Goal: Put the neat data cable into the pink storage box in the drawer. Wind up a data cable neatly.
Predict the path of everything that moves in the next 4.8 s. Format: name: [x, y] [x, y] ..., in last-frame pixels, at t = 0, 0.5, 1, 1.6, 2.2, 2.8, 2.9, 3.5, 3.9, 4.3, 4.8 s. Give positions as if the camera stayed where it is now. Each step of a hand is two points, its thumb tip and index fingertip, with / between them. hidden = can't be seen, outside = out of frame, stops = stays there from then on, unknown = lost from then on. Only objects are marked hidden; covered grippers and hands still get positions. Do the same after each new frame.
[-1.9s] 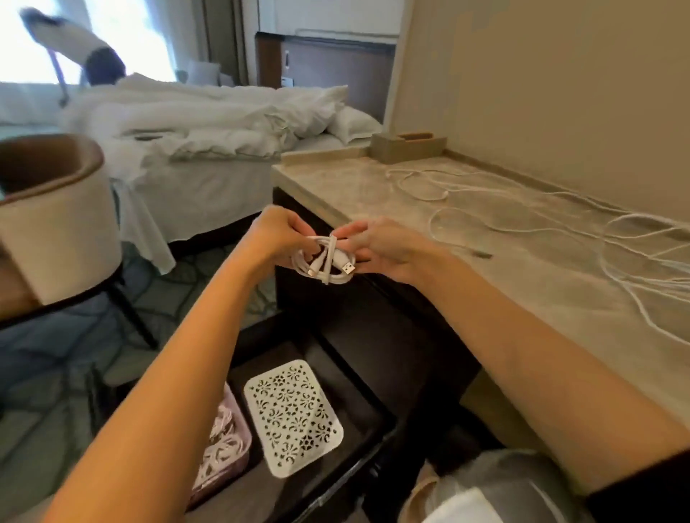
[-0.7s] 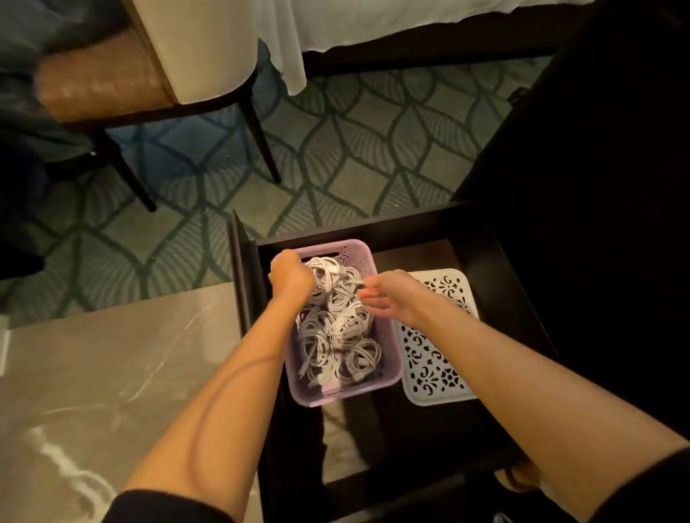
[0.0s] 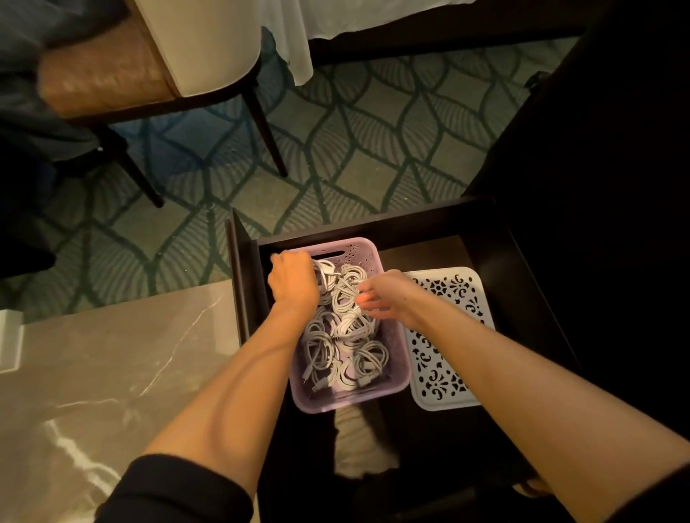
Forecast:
white coiled data cable: [321, 276] [320, 277] [304, 281] hidden hidden hidden hidden hidden hidden hidden hidden
left hand: [293, 271]/[295, 263] [303, 279]/[299, 264] [369, 210]/[379, 209] unknown
right hand: [364, 287]/[358, 287] [365, 288]/[359, 289] [462, 240]/[446, 234] unknown

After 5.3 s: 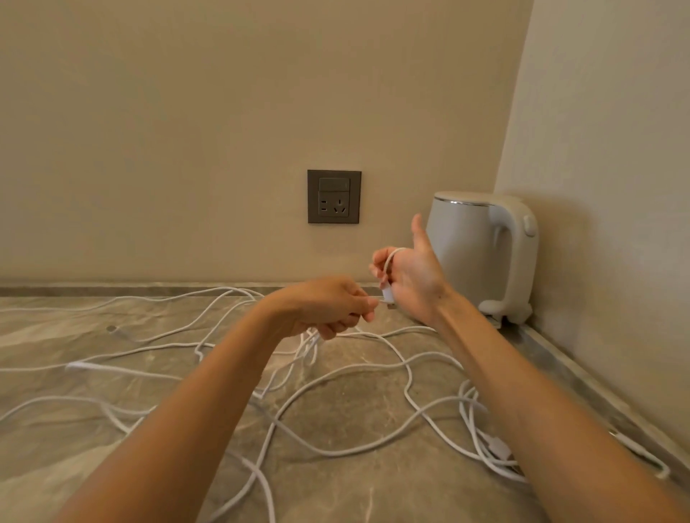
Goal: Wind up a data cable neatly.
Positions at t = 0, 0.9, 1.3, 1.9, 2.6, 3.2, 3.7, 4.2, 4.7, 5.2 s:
white USB data cable: [386, 283] [376, 274] [387, 268] [371, 289] [382, 279] [392, 268] [377, 299] [377, 289] [389, 276] [387, 290]
left hand: [379, 299]/[370, 321] [356, 286]/[364, 306] [388, 305]/[380, 330] [354, 244]/[344, 262] [361, 311]/[363, 324] [358, 305]/[361, 313] [346, 277]/[341, 273] [346, 275]/[345, 277] [364, 321]/[359, 342] [367, 294]/[358, 313]
right hand: [415, 215]/[376, 260] [426, 207]/[400, 239] [419, 202]/[380, 249] [377, 225]/[367, 302] [422, 217]/[397, 240] [420, 219]/[378, 255] [378, 237]/[366, 309] [389, 232]/[381, 292] [430, 228]/[398, 245] [405, 236]/[371, 288]

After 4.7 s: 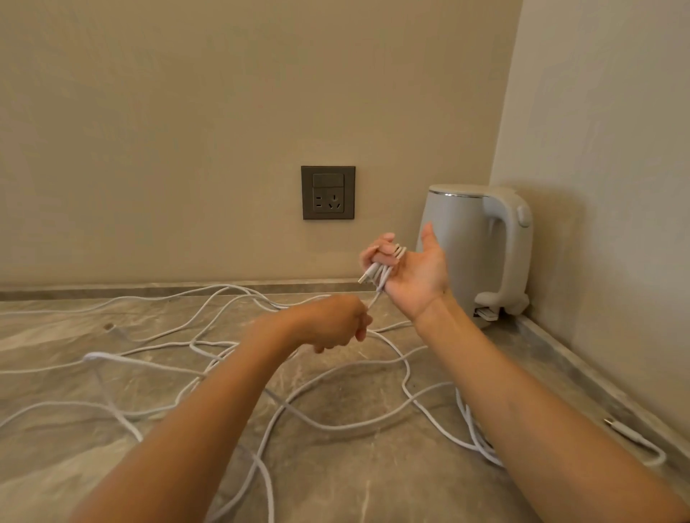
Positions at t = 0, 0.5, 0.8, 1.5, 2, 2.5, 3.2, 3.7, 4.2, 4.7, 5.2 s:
white USB data cable: [383, 270] [382, 284] [368, 292] [369, 275] [388, 263] [381, 290] [379, 274] [389, 278] [367, 291] [380, 274] [393, 274]
left hand: [359, 316]/[355, 336] [362, 288]/[353, 308] [357, 264]/[337, 273] [322, 286]/[335, 284] [346, 334]/[350, 350] [342, 252]/[331, 274] [351, 306]/[353, 323] [374, 307]/[361, 330] [344, 240]/[339, 264] [351, 279]/[347, 305] [376, 311]/[368, 332]
right hand: [424, 221]/[391, 238] [399, 229]/[366, 282] [372, 230]/[357, 302] unknown

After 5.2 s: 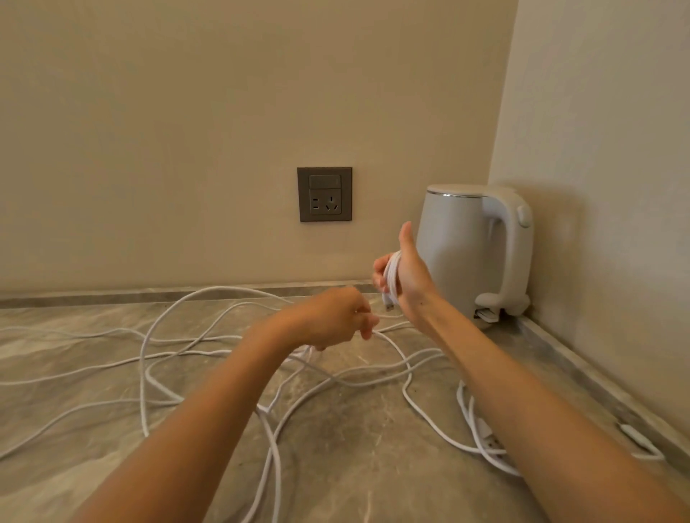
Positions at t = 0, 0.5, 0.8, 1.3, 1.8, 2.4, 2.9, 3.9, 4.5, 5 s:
white USB data cable: [392, 277] [374, 301] [386, 300] [398, 295] [399, 288] [364, 295] [365, 294] [339, 266] [367, 250] [364, 264]
left hand: [376, 315]/[368, 336] [361, 269]/[338, 274] [345, 278]/[339, 276] [319, 301]/[300, 305] [324, 305]/[319, 324] [360, 249]/[357, 281] [362, 260]/[356, 280] [320, 238]/[325, 261] [348, 256]/[350, 281] [346, 296]/[340, 315]
right hand: [407, 222]/[376, 270] [373, 235]/[358, 298] [385, 240]/[389, 285] [399, 233]/[398, 285] [404, 241]/[399, 273] [355, 232]/[369, 276] [392, 232]/[375, 277] [348, 249]/[343, 260] [384, 236]/[376, 243] [376, 240]/[380, 249]

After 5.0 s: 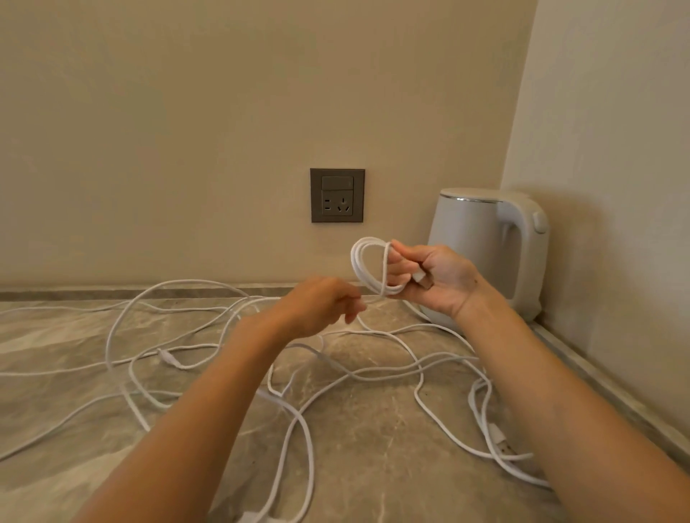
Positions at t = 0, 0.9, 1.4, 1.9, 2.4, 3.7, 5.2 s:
white USB data cable: [377, 266] [364, 279] [394, 234] [361, 293] [371, 271] [382, 257] [383, 276]
left hand: [358, 298]/[352, 317] [353, 237]/[346, 265] [360, 273]/[356, 295] [328, 260]/[326, 278] [355, 232]/[352, 256] [381, 270]/[377, 267] [383, 271]/[382, 279]
right hand: [390, 243]/[395, 252] [361, 267]/[358, 272] [410, 222]/[414, 229] [372, 268]/[380, 284] [373, 258]/[370, 265] [370, 271]/[359, 264] [381, 254]/[353, 265]

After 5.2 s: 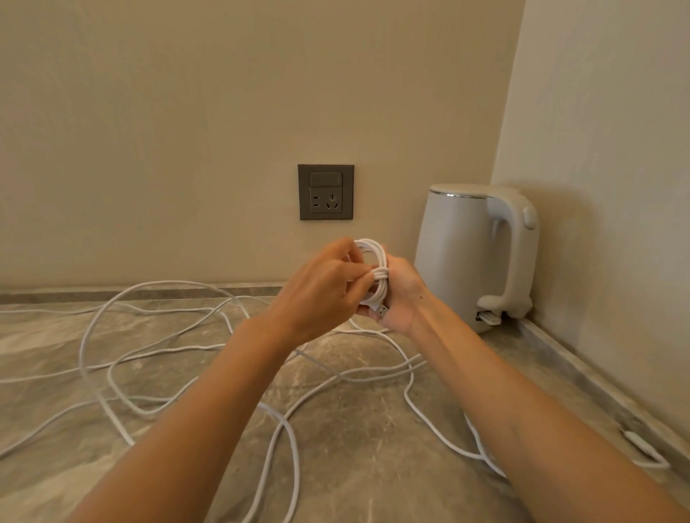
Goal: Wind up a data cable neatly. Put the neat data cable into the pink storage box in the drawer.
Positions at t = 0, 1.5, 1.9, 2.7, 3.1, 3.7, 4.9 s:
white USB data cable: [372, 274] [368, 271] [365, 279] [354, 271] [350, 273] [318, 274] hidden
left hand: [372, 268]/[371, 277] [382, 265]/[379, 285] [360, 256]/[363, 271] [352, 245]/[357, 248] [347, 248]/[351, 256] [309, 267]/[303, 248] unknown
right hand: [370, 252]/[341, 263] [379, 236]/[340, 261] [358, 245]/[328, 261] [348, 241]/[323, 249] [346, 246]/[321, 251] [323, 246]/[301, 250] unknown

